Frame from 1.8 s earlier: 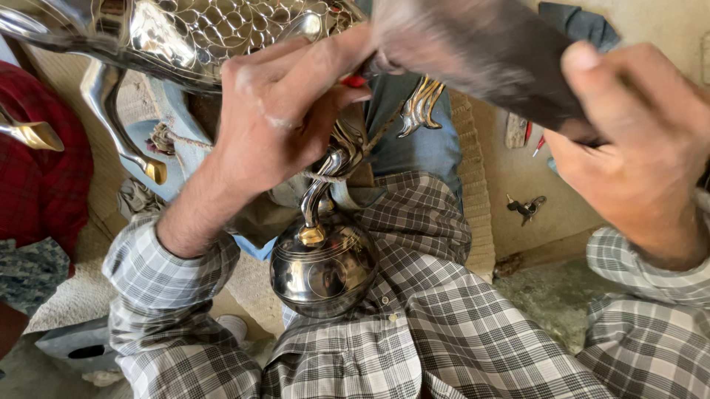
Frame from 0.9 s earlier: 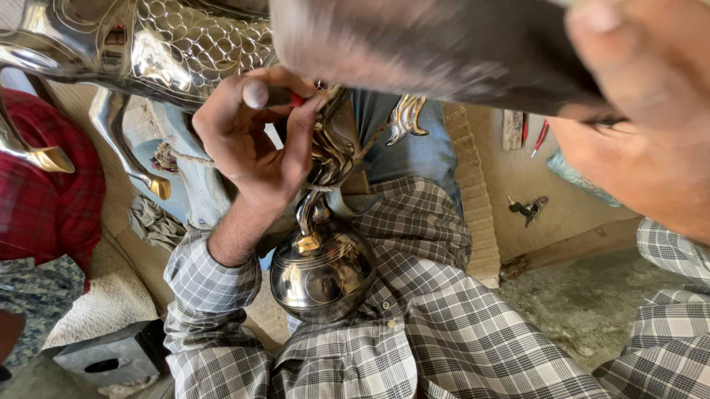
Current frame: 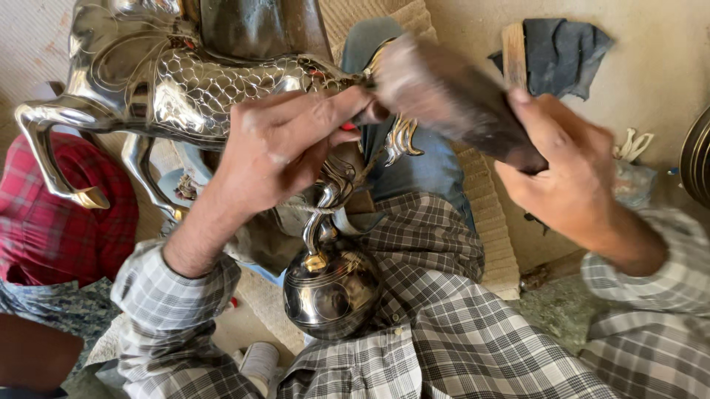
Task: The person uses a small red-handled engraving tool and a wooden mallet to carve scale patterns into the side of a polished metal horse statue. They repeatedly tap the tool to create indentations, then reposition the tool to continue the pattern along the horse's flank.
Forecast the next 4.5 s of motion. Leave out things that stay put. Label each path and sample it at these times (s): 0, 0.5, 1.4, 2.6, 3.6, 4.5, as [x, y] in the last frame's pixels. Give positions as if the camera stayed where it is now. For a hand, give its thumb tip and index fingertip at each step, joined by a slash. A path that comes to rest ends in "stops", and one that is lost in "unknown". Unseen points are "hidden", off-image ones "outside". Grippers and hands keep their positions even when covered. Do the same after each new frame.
red-handled engraving tool: [355, 122] [401, 146] [400, 144] [334, 117] [294, 154] hidden
dark wooden mallet: [460, 102] [494, 146] [560, 162] [477, 18] [379, 19] [396, 100]
left hand: [353, 121]/[368, 88] [356, 154]/[424, 138] [377, 155]/[433, 139] [340, 128]/[336, 89] [327, 154]/[279, 145] [312, 157]/[273, 139]
right hand: [505, 141]/[522, 93] [483, 176]/[546, 155] [486, 181]/[546, 160] [516, 80]/outside [520, 52]/[443, 9] [535, 95]/[442, 68]

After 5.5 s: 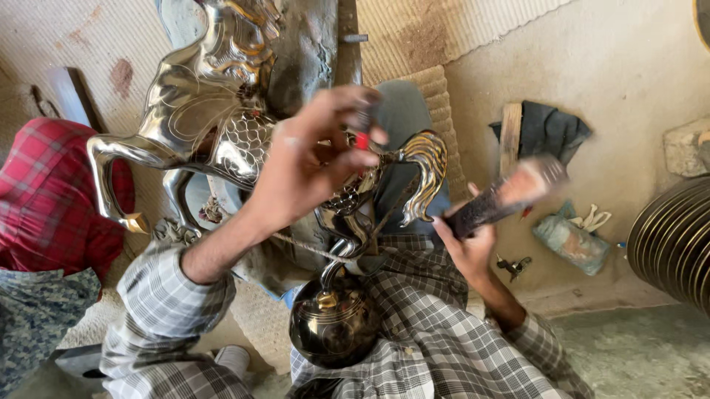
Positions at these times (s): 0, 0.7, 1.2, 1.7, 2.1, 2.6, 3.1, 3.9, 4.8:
red-handled engraving tool: [363, 133] [411, 178] [402, 177] [370, 143] [341, 141] [354, 134] [408, 184] [419, 184] [413, 196]
dark wooden mallet: [501, 199] [605, 243] [510, 185] [480, 93] [437, 67] [503, 102] [611, 216] [530, 235] [577, 231]
left hand: [372, 149]/[376, 97] [390, 194]/[436, 168] [373, 177]/[423, 156] [360, 163]/[374, 111] [350, 162]/[335, 103] [359, 151]/[358, 103] [388, 194]/[431, 174] [397, 193]/[446, 185] [380, 189]/[433, 185]
right hand: [437, 220]/[463, 193] [534, 232]/[636, 221] [502, 200]/[547, 165] [514, 149]/[509, 76] [506, 116]/[463, 48] [514, 150]/[532, 86] [522, 217]/[583, 202] [499, 230]/[536, 213] [509, 217]/[542, 209]

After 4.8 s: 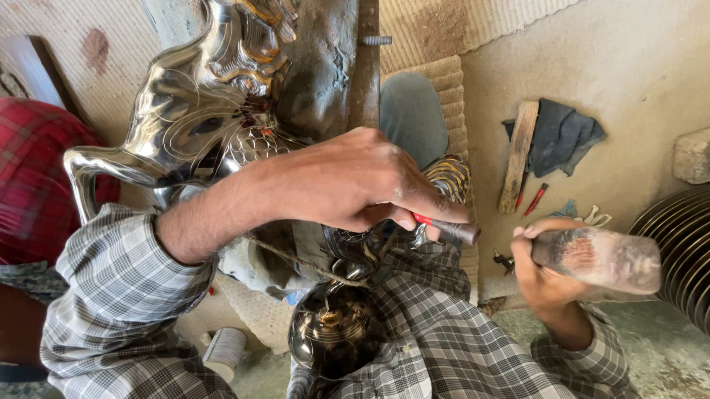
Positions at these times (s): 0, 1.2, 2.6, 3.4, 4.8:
red-handled engraving tool: [437, 224] [389, 174] [358, 163] [438, 193] [442, 203]
dark wooden mallet: [593, 257] [510, 124] [480, 73] [633, 210] [640, 256]
left hand: [399, 210]/[461, 216] [380, 193]/[395, 141] [368, 176]/[357, 140] [401, 186]/[465, 183] [385, 187]/[459, 193]
right hand: [524, 234]/[560, 231] [552, 170]/[563, 116] [566, 122]/[532, 55] [552, 217]/[645, 205] [551, 223]/[597, 215]

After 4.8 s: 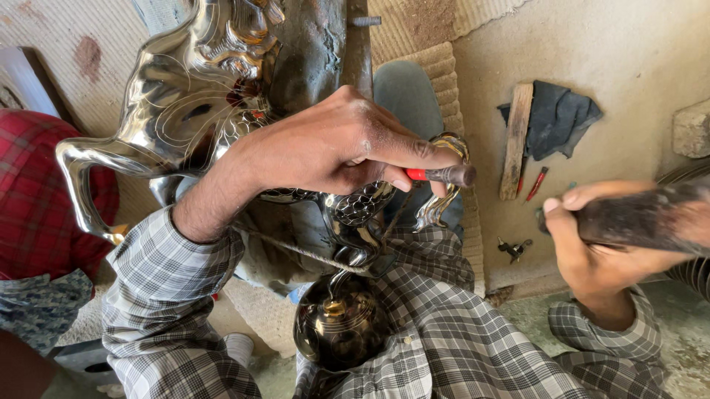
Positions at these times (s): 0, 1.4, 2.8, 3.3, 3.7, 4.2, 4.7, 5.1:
red-handled engraving tool: [433, 175] [342, 164] [420, 172] [409, 159] [399, 140] [374, 131] [325, 135] [322, 158]
dark wooden mallet: [638, 219] [377, 101] [630, 203] [573, 156] [634, 135] [476, 97] [409, 24] [371, 55]
left hand: [376, 165]/[448, 161] [352, 164]/[318, 144] [386, 178]/[448, 157] [387, 167]/[426, 139] [368, 159]/[417, 104] [372, 146]/[384, 97] [345, 147]/[314, 95] [343, 160]/[310, 137]
right hand: [548, 196]/[591, 180] [518, 76]/[407, 48] [545, 193]/[627, 176] [521, 180]/[556, 146] [565, 149]/[669, 98] [512, 129]/[502, 67] [496, 65]/outside [499, 67]/[408, 6]

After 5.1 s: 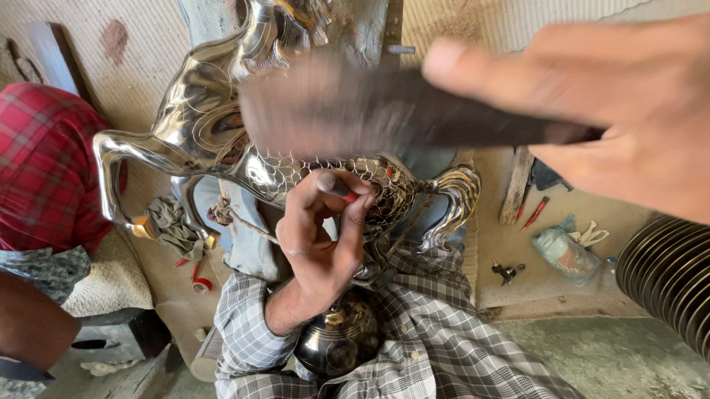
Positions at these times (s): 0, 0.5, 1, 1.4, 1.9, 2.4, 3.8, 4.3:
red-handled engraving tool: [343, 193] [381, 187] [421, 181] [439, 222] [434, 238] [436, 227] [424, 248] [407, 191]
dark wooden mallet: [405, 109] [430, 165] [567, 206] [558, 267] [549, 275] [545, 235] [574, 320] [573, 206]
left hand: [361, 196]/[335, 174] [359, 209]/[327, 195] [417, 199]/[447, 151] [412, 235]/[468, 219] [407, 244]/[466, 242] [415, 227]/[474, 221] [387, 228]/[451, 250] [401, 210]/[434, 160]
right hand: [525, 134]/[450, 76] [563, 155]/[461, 129] [500, 270]/[532, 231] [487, 281]/[540, 266] [509, 266]/[544, 274] [513, 260]/[568, 247] [515, 274]/[560, 267] [532, 241]/[617, 224]

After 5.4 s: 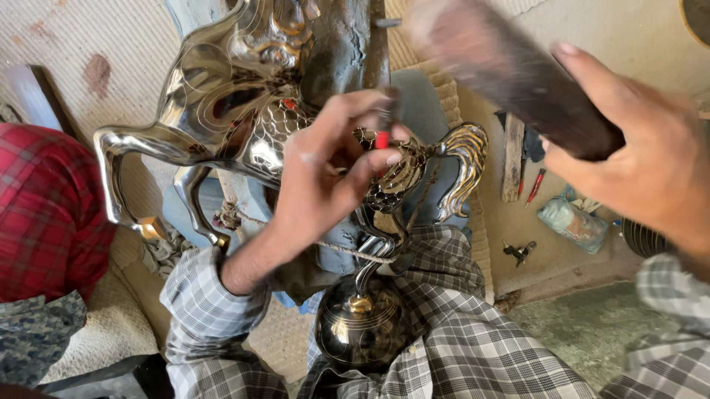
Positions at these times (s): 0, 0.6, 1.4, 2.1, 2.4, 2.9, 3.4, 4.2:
red-handled engraving tool: [384, 131] [438, 186] [428, 161] [423, 174] [419, 179] [431, 212] [417, 165] [380, 164]
dark wooden mallet: [521, 78] [636, 246] [537, 157] [606, 148] [542, 170] [608, 221] [572, 224] [666, 114]
left hand: [397, 153]/[395, 105] [415, 203]/[466, 181] [418, 176]/[449, 136] [394, 179]/[435, 149] [393, 179]/[436, 162] [384, 193]/[452, 202] [397, 179]/[437, 153] [381, 183]/[383, 146]
right hand: [553, 141]/[575, 55] [555, 220]/[613, 206] [558, 199]/[592, 151] [571, 199]/[612, 164] [580, 196]/[597, 168] [574, 207]/[591, 191] [558, 212]/[620, 215] [571, 155]/[578, 100]

